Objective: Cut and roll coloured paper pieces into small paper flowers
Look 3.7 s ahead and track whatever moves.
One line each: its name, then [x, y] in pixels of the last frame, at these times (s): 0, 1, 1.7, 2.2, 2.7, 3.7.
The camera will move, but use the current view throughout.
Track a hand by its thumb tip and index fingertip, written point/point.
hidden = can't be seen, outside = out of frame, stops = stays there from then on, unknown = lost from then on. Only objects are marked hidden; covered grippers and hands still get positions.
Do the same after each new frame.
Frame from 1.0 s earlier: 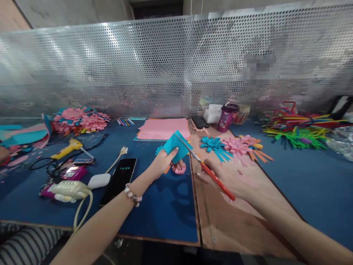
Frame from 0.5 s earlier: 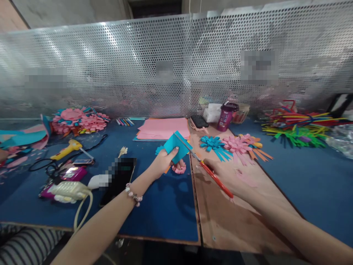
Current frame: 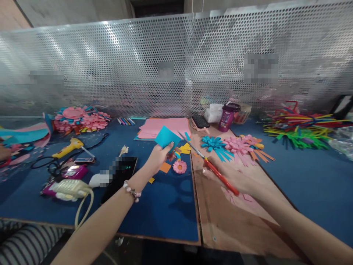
folded blue paper: [167, 138] [169, 141] [169, 141] [168, 143] [170, 143] [171, 145]
left hand: [175, 143]/[176, 146] [179, 145]/[180, 147] [179, 146]/[180, 148] [176, 144]/[179, 149] [178, 146]/[182, 152] [179, 147]/[183, 156]

